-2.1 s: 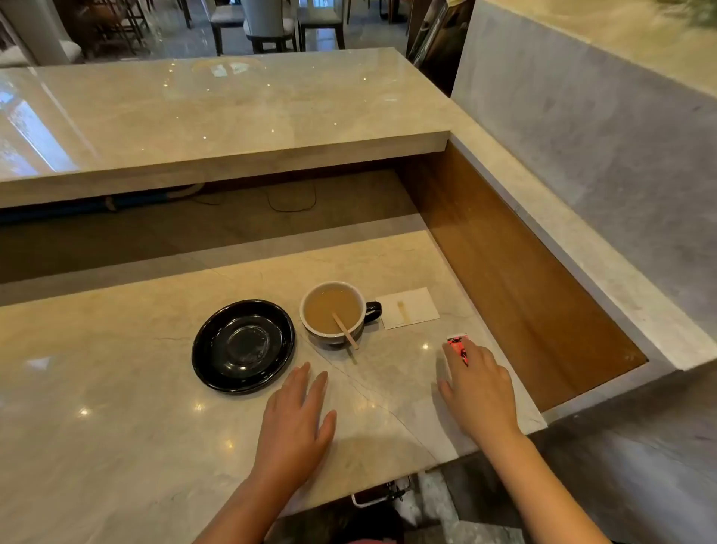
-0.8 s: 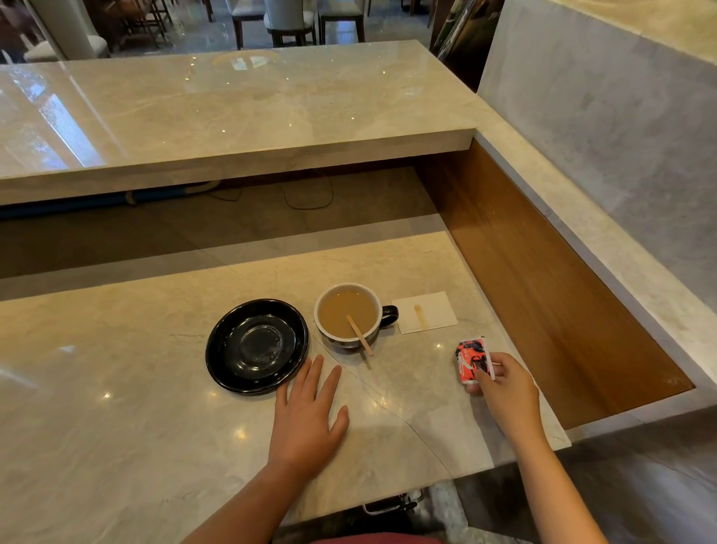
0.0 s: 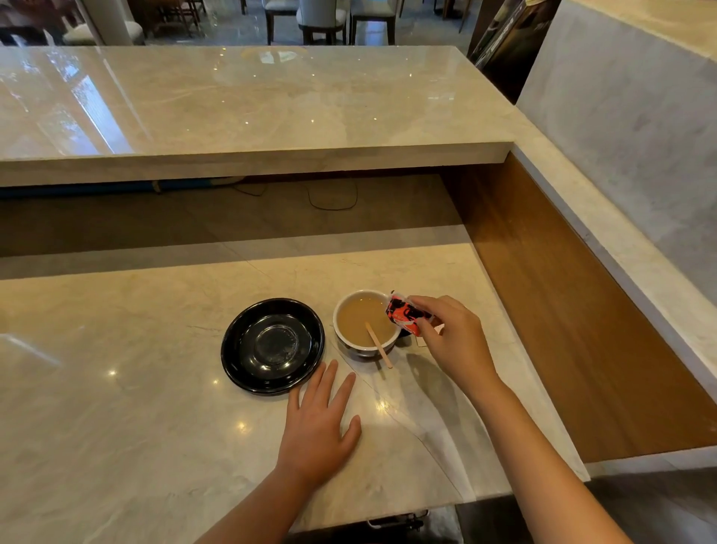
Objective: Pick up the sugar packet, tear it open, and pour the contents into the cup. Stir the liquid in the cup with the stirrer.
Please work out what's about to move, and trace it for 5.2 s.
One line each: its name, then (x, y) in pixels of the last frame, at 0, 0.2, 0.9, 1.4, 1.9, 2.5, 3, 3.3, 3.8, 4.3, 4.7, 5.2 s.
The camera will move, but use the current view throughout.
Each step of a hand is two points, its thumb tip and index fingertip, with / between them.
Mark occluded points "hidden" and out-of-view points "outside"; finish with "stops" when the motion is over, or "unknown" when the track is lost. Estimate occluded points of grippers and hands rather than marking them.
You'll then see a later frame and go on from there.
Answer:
red and black sugar packet: (406, 314) (401, 312) (407, 314) (449, 321) (490, 378) stops
wooden stirrer: (378, 344) (378, 344) (378, 344) (378, 344) (378, 344) (378, 344) (378, 344) (374, 328) (397, 303) (385, 324) (392, 305) (392, 325)
right hand: (422, 318)/(410, 295) (416, 313)/(402, 292) (423, 315)/(413, 306) (456, 335)/(456, 328) (503, 384)/(499, 379) (479, 400)/(479, 377) (397, 385)/(398, 348) (383, 345)/(379, 338) (420, 295)/(410, 294) (413, 310)/(401, 310) (414, 299)/(405, 297) (417, 300)/(405, 308)

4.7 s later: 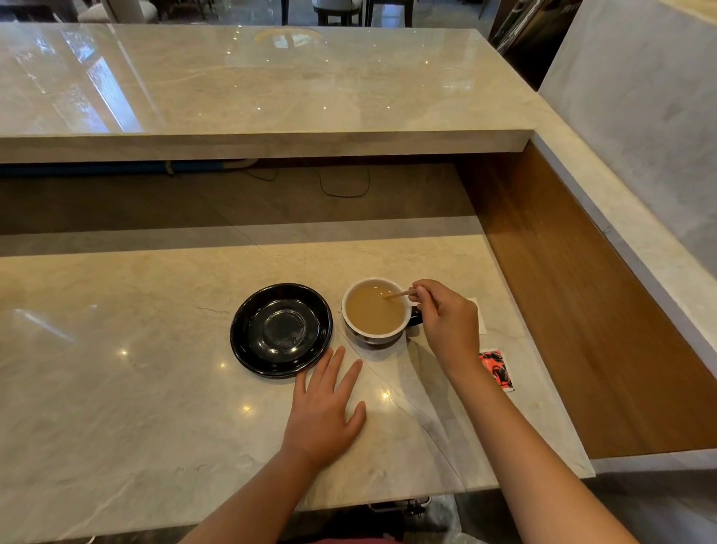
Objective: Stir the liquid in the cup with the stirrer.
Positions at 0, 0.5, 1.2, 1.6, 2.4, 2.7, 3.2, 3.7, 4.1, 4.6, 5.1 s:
wooden stirrer: (400, 294) (399, 315) (395, 300) (402, 316) (410, 308) (406, 318) (390, 301) (404, 315) (426, 317) (452, 314) (467, 317)
right hand: (423, 288)/(414, 286) (425, 290)/(413, 297) (410, 293)/(403, 295) (421, 289)/(411, 298) (430, 299)/(421, 303) (424, 305)/(412, 310) (415, 296)/(404, 292) (424, 301)/(412, 308) (452, 304)/(442, 306) (502, 303)/(490, 302) (486, 336)/(481, 330)

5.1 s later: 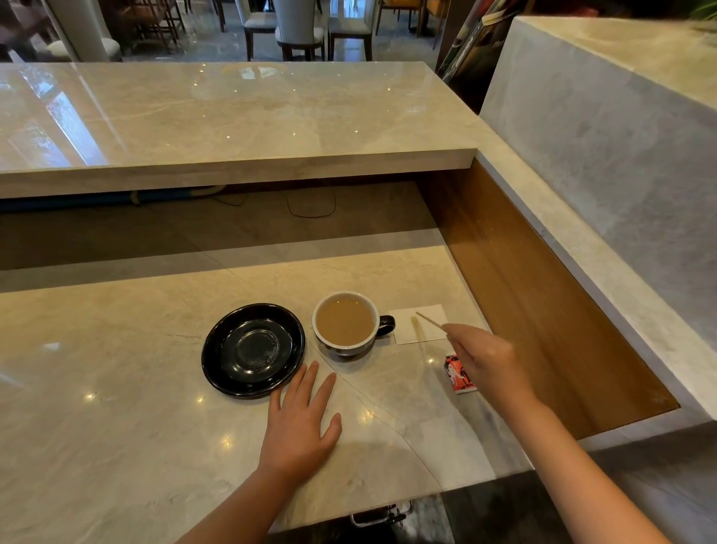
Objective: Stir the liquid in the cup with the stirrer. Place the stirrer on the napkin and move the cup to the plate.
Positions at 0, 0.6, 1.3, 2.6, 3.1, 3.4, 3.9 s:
wooden stirrer: (431, 322) (423, 346) hidden hidden (401, 341) stops
black cup with white rim: (345, 324) (345, 324) (345, 324) (307, 309) (241, 328) (239, 336) (240, 337)
left hand: (337, 411)/(330, 369) (338, 411)/(330, 369) (332, 421)/(328, 374) (311, 440)/(313, 394) stops
right hand: (449, 338)/(444, 332) (438, 400)/(432, 385) (371, 360)/(375, 322) (289, 341)/(289, 274) (233, 361)/(223, 295) (236, 368)/(224, 307) (239, 368)/(222, 310)

